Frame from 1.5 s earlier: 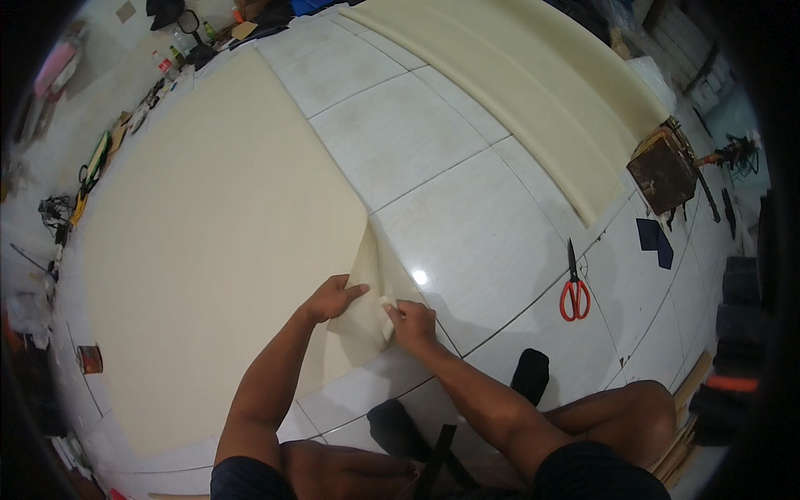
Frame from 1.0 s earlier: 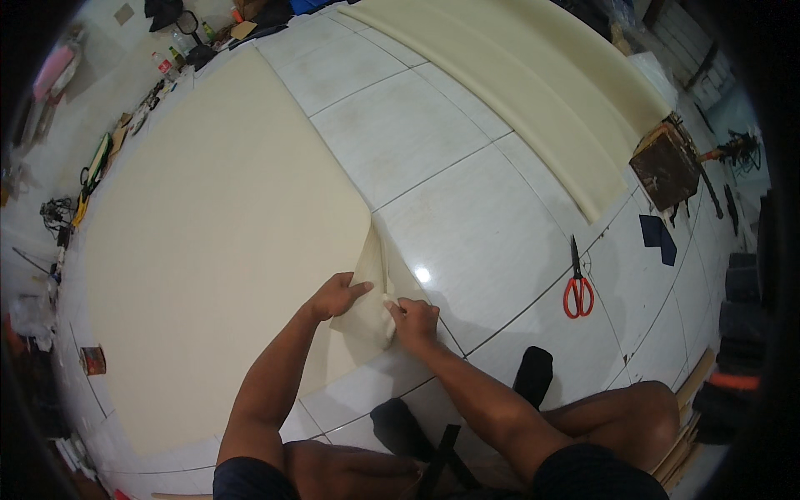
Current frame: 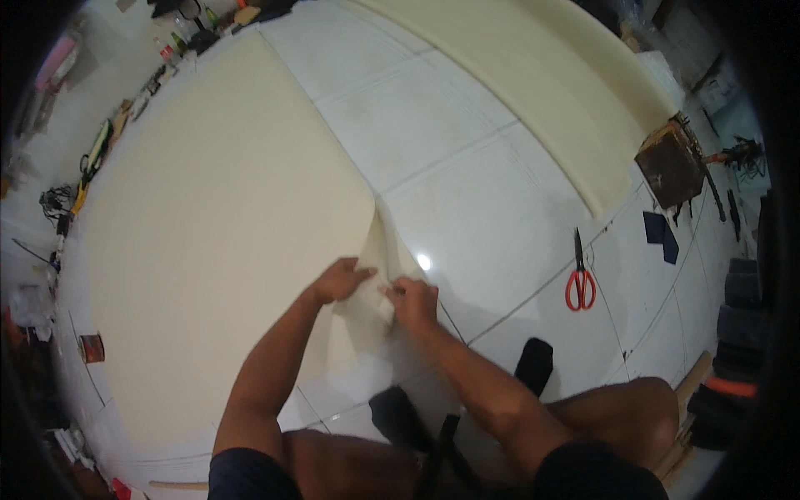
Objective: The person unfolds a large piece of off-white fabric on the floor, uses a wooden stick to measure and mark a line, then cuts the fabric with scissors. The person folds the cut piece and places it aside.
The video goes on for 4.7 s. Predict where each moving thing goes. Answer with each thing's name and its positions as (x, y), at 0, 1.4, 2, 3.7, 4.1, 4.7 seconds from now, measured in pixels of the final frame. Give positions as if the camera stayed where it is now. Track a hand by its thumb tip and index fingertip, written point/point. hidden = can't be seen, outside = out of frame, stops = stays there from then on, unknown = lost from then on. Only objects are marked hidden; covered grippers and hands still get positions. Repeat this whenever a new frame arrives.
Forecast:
right hand: (381, 298)/(396, 291) (375, 299)/(389, 289) (379, 297)/(395, 290) (393, 297)/(409, 274) (371, 301)/(391, 291) (389, 291)/(407, 275)

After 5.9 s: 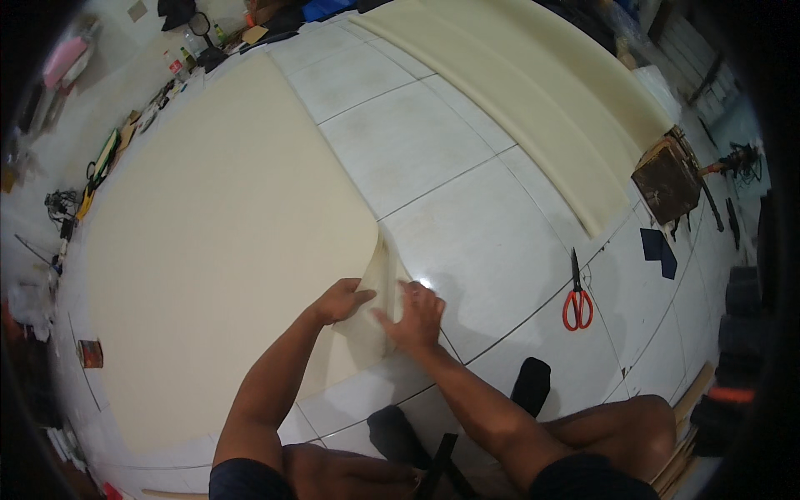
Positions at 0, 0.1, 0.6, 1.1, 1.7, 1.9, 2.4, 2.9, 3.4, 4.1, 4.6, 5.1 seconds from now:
right hand: (382, 309)/(403, 294) (374, 320)/(393, 305) (375, 316)/(393, 300) (399, 295)/(420, 285) (393, 299)/(417, 281) (372, 319)/(392, 312) (376, 312)/(396, 300) (377, 313)/(397, 290) (379, 309)/(396, 291) (384, 315)/(401, 303) (388, 310)/(407, 294) (394, 312)/(411, 293)

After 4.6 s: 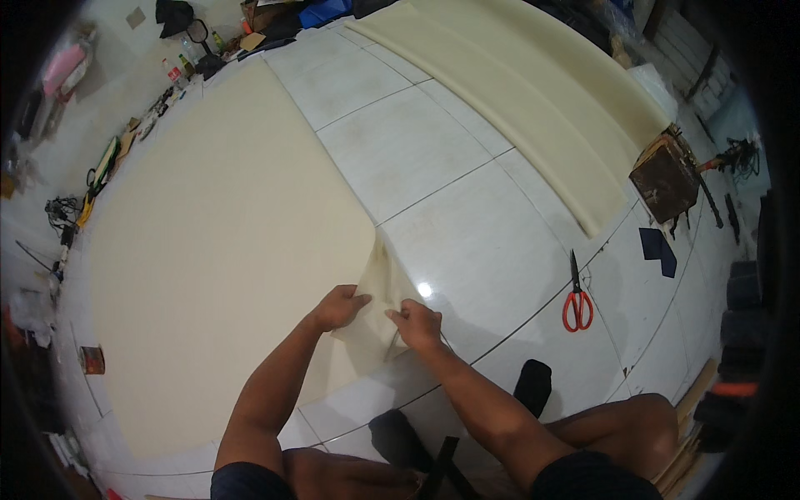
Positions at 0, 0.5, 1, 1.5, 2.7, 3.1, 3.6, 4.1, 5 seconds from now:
flat off-white fabric sheet: (225, 256) (221, 257) (220, 256) (221, 258) (222, 257) (220, 259) (221, 258) (204, 230) (204, 230)
left hand: (369, 299)/(368, 304) (367, 300)/(367, 304) (370, 299)/(369, 306) (369, 299)/(370, 304) (368, 298)/(368, 304) (368, 299)/(369, 306) (369, 294)/(370, 303) (380, 298)/(381, 303) outside
right hand: (383, 315)/(402, 300) (389, 318)/(406, 298) (385, 314)/(400, 304) (378, 321)/(393, 313) (393, 302)/(411, 288) (374, 319)/(390, 321) (366, 321)/(382, 302) (400, 265)/(413, 256) (645, 301)/(643, 294)

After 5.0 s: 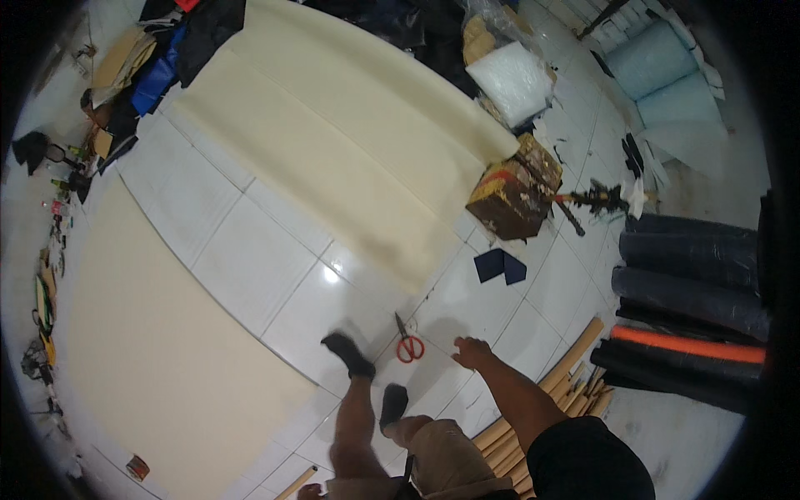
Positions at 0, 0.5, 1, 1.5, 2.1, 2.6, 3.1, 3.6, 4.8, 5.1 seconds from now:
roll of off-white fabric: (356, 125) (356, 125) (367, 115) (366, 120) (379, 128) (380, 130) (331, 145) (366, 121) (359, 117) (367, 113)
left hand: (317, 486)/(317, 483) (322, 320)/(323, 323) (441, 296)/(429, 300) (449, 154)/(443, 158) (438, 172)/(412, 170) (409, 182)/(402, 180) (315, 295)/(307, 304) (446, 110)/(429, 120) (445, 90)/(421, 111) (448, 89)/(421, 105)
right hand: (451, 358)/(456, 344) (475, 191)/(483, 170) (479, 124)/(477, 112) (472, 134)/(469, 114) (476, 123)/(470, 115) (464, 124)/(469, 105) (461, 126)/(466, 102) (475, 116)/(473, 108) (474, 118)/(481, 102) (482, 117)/(474, 113)

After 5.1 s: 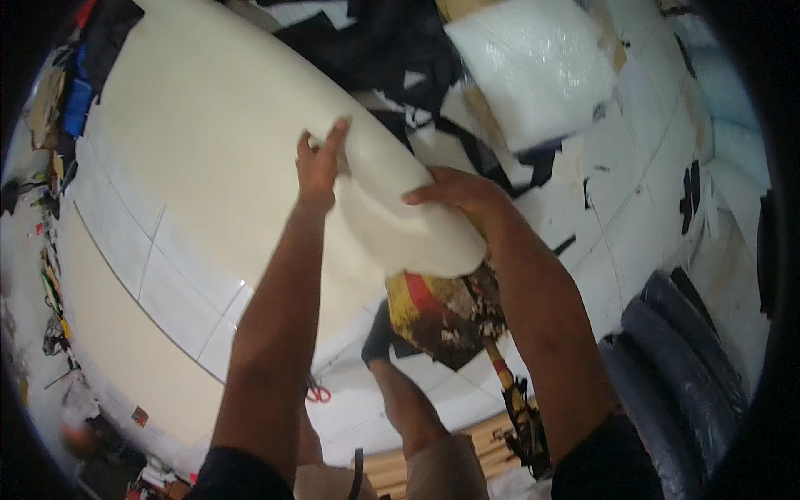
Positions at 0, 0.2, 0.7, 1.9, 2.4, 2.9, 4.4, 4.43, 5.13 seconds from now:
roll of off-white fabric: (269, 119) (256, 122) (259, 126) (257, 103) (258, 117) (249, 108) (147, 57) (127, 61) hidden
left hand: (341, 123)/(309, 139) (343, 124)/(308, 142) (352, 126)/(303, 135) (338, 106)/(326, 129) (333, 123)/(357, 129) (345, 134)/(335, 147) (280, 452)/(287, 452) (285, 451)/(291, 450) (273, 470)/(295, 463)
right hand: (405, 196)/(412, 157) (397, 188)/(429, 142) (386, 203)/(421, 154) (372, 204)/(408, 156) (381, 226)/(419, 169) (387, 210)/(419, 152) (413, 208)/(428, 180) (410, 240)/(423, 215) (140, 114)/(158, 98)

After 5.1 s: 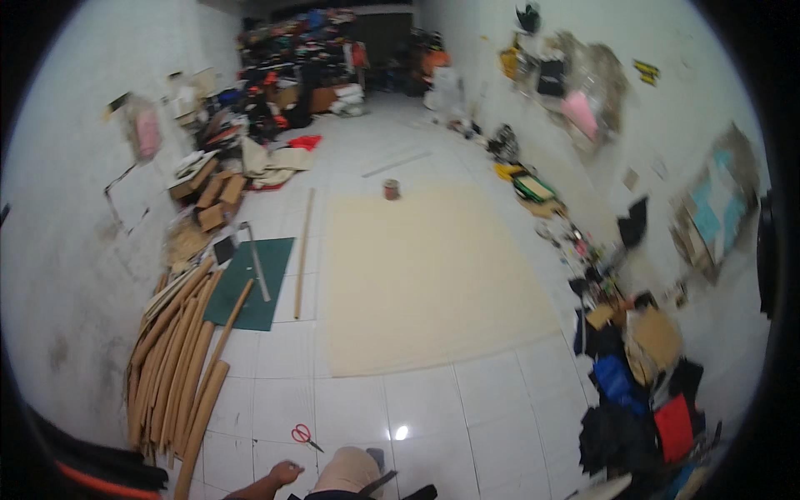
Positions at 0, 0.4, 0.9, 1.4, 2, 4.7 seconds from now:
small folded off-white fabric piece: (172, 289) (172, 289) (172, 289) (172, 289) (172, 289) (163, 242)
left hand: (305, 470)/(297, 472) (279, 476)/(278, 473) (194, 414)/(200, 416) (217, 388)/(220, 394) (192, 297)/(193, 303) (260, 185)/(265, 189)
right hand: outside (481, 409)/(483, 409) (381, 380)/(391, 384) (305, 257)/(313, 258) (329, 272)/(334, 277) (165, 208)/(152, 216)

